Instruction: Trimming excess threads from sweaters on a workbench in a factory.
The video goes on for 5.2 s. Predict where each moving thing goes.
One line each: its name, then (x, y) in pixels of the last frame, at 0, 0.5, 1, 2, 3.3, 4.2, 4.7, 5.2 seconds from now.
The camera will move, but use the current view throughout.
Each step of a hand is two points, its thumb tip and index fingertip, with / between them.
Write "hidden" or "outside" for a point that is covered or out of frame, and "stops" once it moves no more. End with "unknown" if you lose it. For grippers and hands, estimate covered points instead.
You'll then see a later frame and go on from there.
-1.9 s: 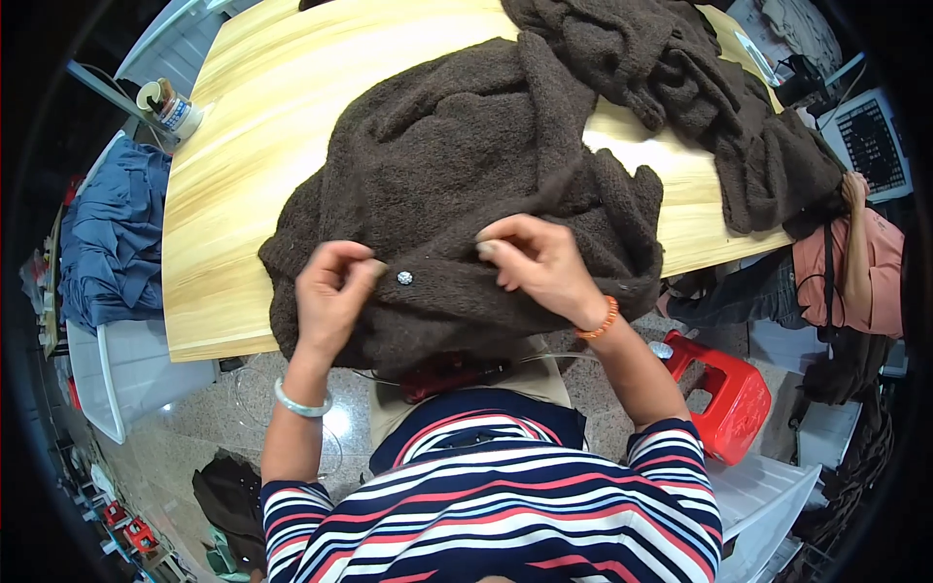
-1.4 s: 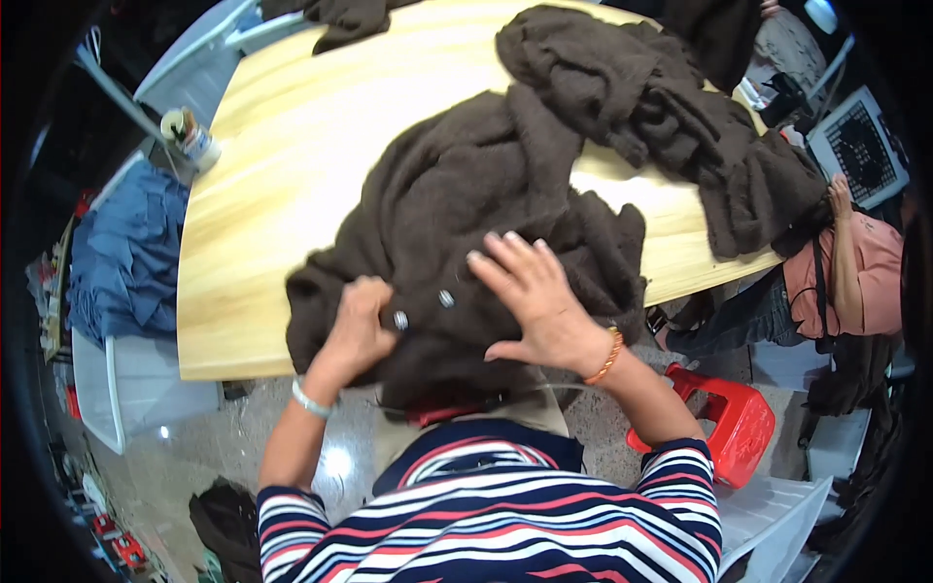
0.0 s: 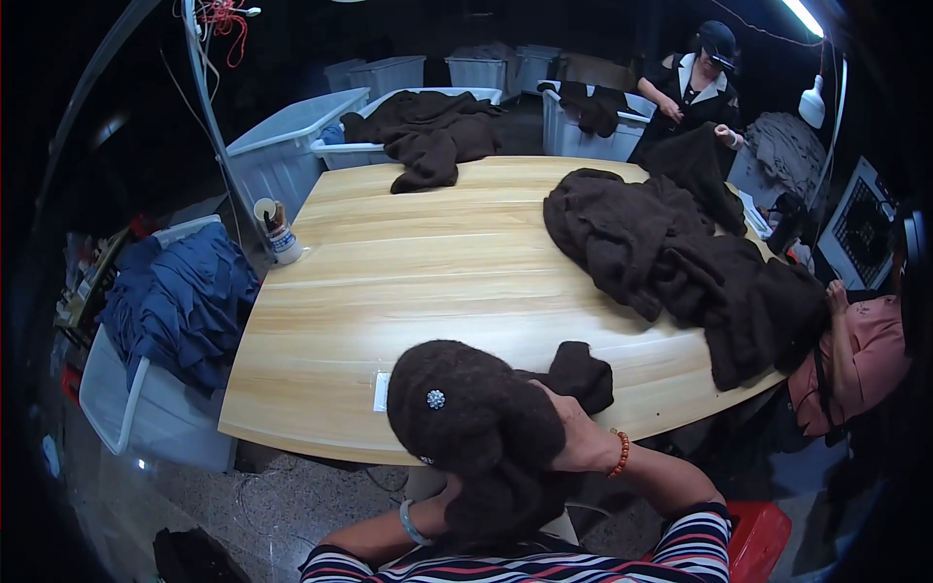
dark brown buttoned sweater: (481, 423) (491, 475) (396, 104) hidden hidden hidden hidden hidden
dark brown buttoned sweater: hidden hidden hidden hidden (525, 269) (595, 277) (545, 372) (506, 398)
left hand: (497, 463)/(516, 453) (407, 462)/(407, 439) (400, 438)/(394, 427) (556, 332)/(566, 310) (396, 326)/(399, 313) (595, 353)/(598, 338) (398, 321)/(412, 295) (375, 386)/(387, 354)
right hand: (520, 454)/(506, 391) (527, 492)/(475, 456) (431, 66)/(489, 19) (615, 387)/(625, 382) (627, 391)/(636, 380) (631, 390)/(640, 379) (644, 390)/(657, 370) (616, 405)/(637, 370)

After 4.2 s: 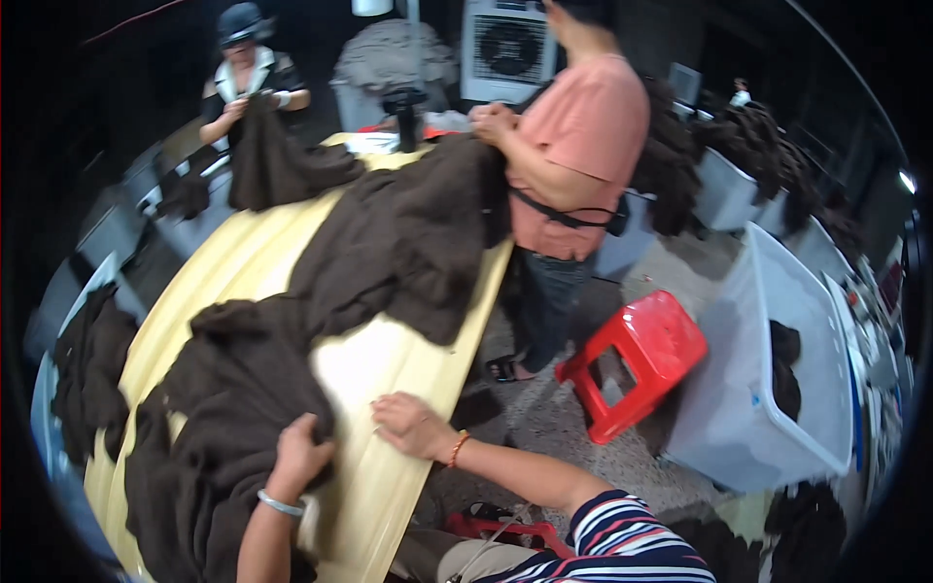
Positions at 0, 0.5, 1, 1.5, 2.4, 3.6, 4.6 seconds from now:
dark brown buttoned sweater: (248, 394) (298, 532) (317, 555) outside (342, 398) (309, 551) (327, 532)
left hand: (320, 444)/(309, 429) outside outside unknown
right hand: (378, 433)/(373, 418) (387, 420)/(374, 397) (372, 482)/(347, 444) (344, 582)/(322, 574) (388, 58)/(382, 69) (413, 506)/(359, 466) (350, 445)/(310, 439)

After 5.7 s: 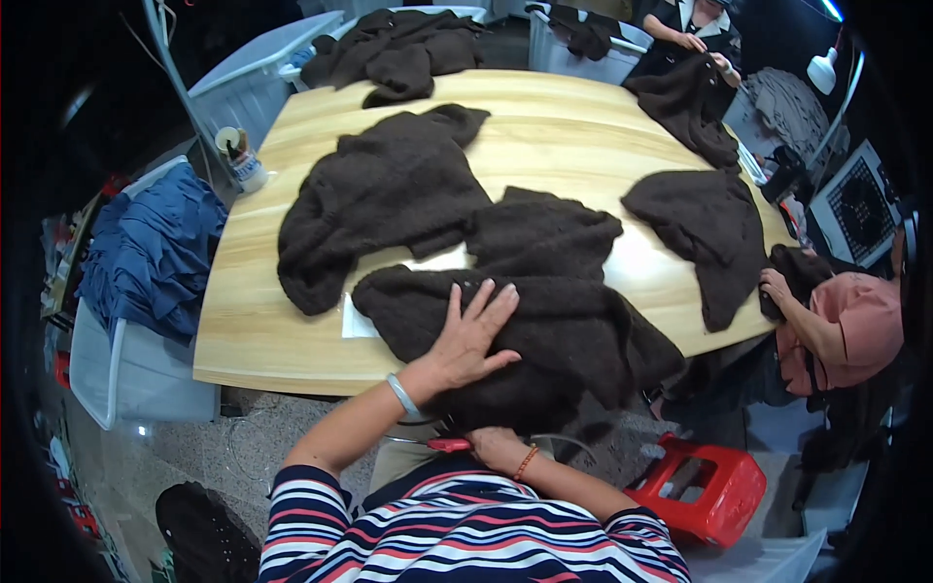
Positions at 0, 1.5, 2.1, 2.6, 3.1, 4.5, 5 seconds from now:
dark brown buttoned sweater: (525, 313) (520, 298) (519, 303) (509, 300) (508, 309) (496, 300) (500, 260)
red-handled thread trimming tool: (452, 445) (567, 344) (515, 300) (514, 311) (541, 259) (673, 201) (706, 126)
left hand: (515, 357)/(515, 297) (518, 332)/(525, 295) (468, 289)/(472, 266) (450, 277)/(446, 256) (428, 283)/(422, 273) (426, 315)/(424, 257) (341, 232)/(364, 224)
right hand: (468, 448)/(458, 428) (583, 375)/(583, 355) (535, 326)/(546, 315) (531, 340)/(541, 330) (542, 296)/(565, 303) (658, 219)/(665, 239) (686, 142)/(682, 155)

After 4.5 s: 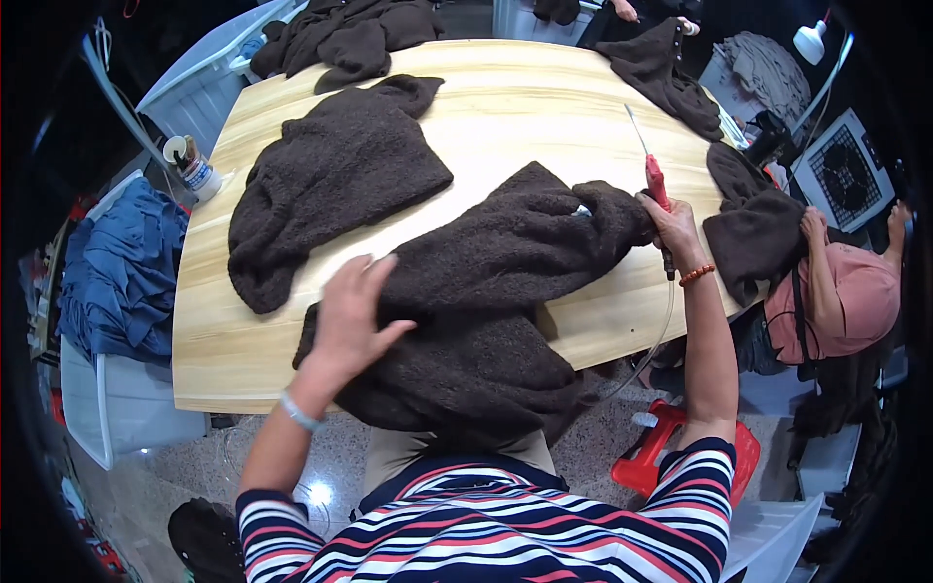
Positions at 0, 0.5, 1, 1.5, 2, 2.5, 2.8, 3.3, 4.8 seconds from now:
dark brown buttoned sweater: (466, 299) (469, 264) (406, 300) (423, 296) (420, 297) (427, 294) (426, 295) (430, 285) (403, 291)
red-handled thread trimming tool: (655, 178) (693, 96) (506, 240) (570, 233) (587, 339) (490, 338) (561, 349) (455, 366) (514, 373)
left hand: (394, 321)/(383, 262) (287, 253)/(312, 239) (424, 364)/(416, 324) (426, 372)/(430, 336) (496, 367)/(493, 325) (496, 373)/(496, 331) (458, 359)/(454, 325) (383, 355)/(395, 333) (407, 361)/(411, 332)
right hand: (637, 194)/(645, 215) (666, 111)/(662, 124) (511, 286)/(528, 266) (577, 266)/(598, 254) (612, 345)/(607, 328) (517, 351)/(529, 334) (573, 366)/(574, 348) (489, 388)/(503, 366) (526, 397)/(537, 378)

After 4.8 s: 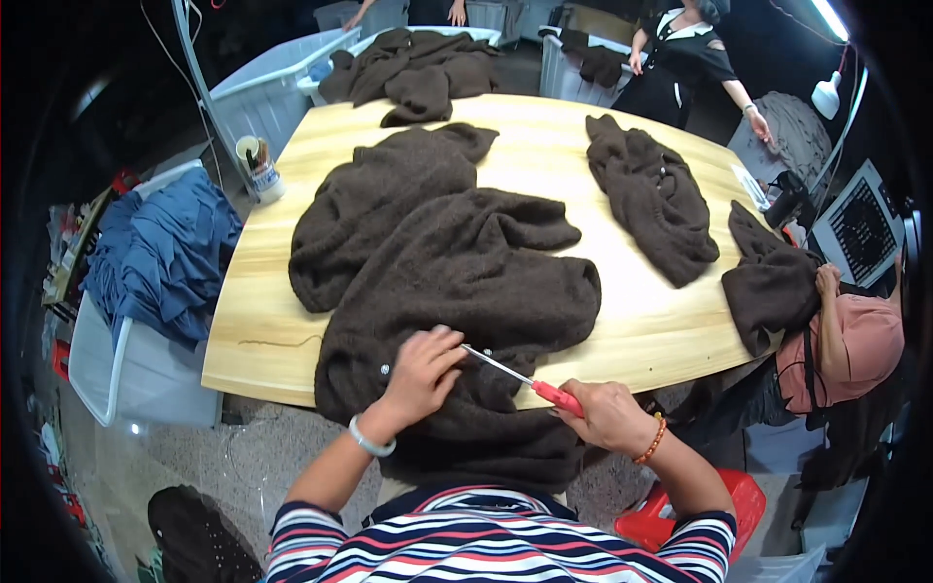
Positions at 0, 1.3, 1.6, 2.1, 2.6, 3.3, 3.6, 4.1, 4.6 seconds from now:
dark brown buttoned sweater: (452, 313) (507, 400) (532, 212) (462, 330) (553, 314) stops
dark brown buttoned sweater: (379, 189) (379, 189) (379, 189) (379, 189) (390, 188) (411, 246) stops
red-handled thread trimming tool: (550, 392) hidden hidden (561, 350) (588, 322) (588, 371) (580, 408) (579, 400) (571, 401)
left hand: (450, 373)/(461, 346) (270, 413)/(233, 338) (300, 293)/(288, 162) (276, 327)/(269, 319) (356, 201)/(335, 197) (475, 345)/(484, 343) (482, 363)/(488, 364) (459, 326)/(461, 332) (460, 325)/(460, 326)
right hand: (557, 415)/(569, 400) (527, 413)/(513, 390) (675, 337)/(666, 305) (572, 366)/(573, 359) (587, 339)/(583, 330) (618, 384)/(604, 364) (608, 434)/(608, 411) (591, 420)/(583, 394) (582, 425)/(574, 397)

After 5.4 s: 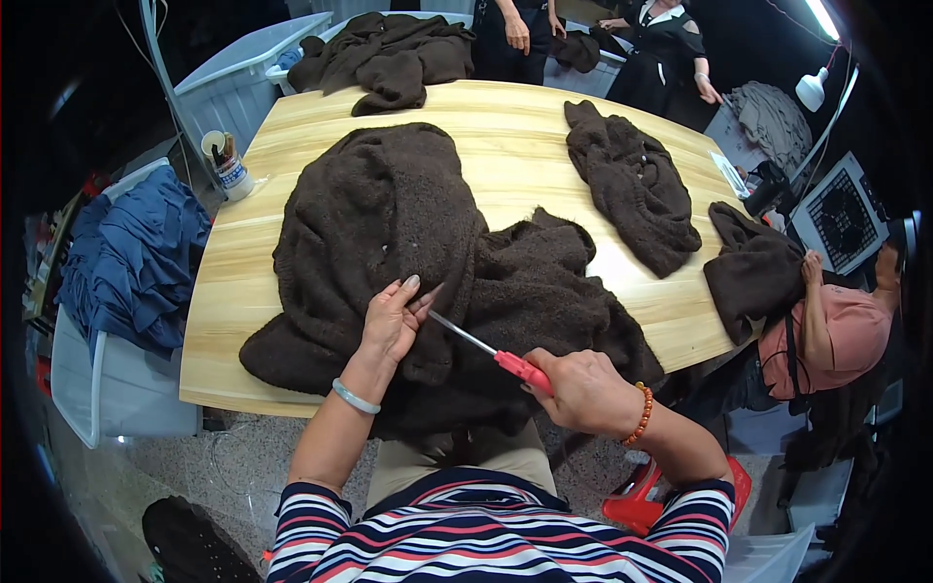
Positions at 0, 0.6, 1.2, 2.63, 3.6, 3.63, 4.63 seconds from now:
dark brown buttoned sweater: (379, 240) (378, 238) (369, 234) (441, 292) (434, 280) (435, 280) (425, 294)
red-handled thread trimming tool: (513, 364) (531, 315) (562, 287) (604, 282) (531, 357) (530, 355) (524, 450)
left hand: (414, 277)/(419, 274) (416, 240)/(418, 240) (451, 239)/(454, 240) (450, 411)/(451, 394) (425, 288)/(419, 254) (422, 277)/(412, 241) (433, 411)/(441, 383)
right hand: (532, 389)/(534, 365) (543, 344)/(546, 323) (562, 317)/(559, 294) (608, 309)/(604, 291) (544, 385)/(547, 368) (540, 382)/(544, 365) (545, 463)/(549, 446)

